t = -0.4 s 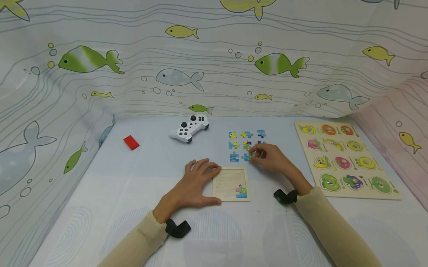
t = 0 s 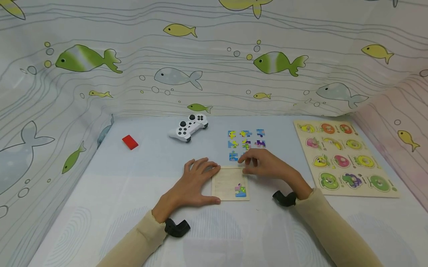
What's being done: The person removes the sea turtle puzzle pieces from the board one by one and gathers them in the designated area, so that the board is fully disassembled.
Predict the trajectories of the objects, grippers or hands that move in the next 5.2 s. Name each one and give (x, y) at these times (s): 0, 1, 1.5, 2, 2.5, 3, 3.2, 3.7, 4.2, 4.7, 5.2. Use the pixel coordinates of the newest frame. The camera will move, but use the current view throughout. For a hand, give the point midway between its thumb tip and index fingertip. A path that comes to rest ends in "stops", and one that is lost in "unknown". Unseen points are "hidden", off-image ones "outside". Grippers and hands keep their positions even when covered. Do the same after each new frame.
blue, green and pink jigsaw corner piece: (240, 191) (240, 190) (240, 191) (240, 191) (240, 191) (240, 189) (241, 184) (253, 166) (264, 159) stops
right hand: (238, 168) (235, 194) (235, 195) (236, 195) (235, 194) (236, 189) (237, 184) (248, 167) (259, 160) stops

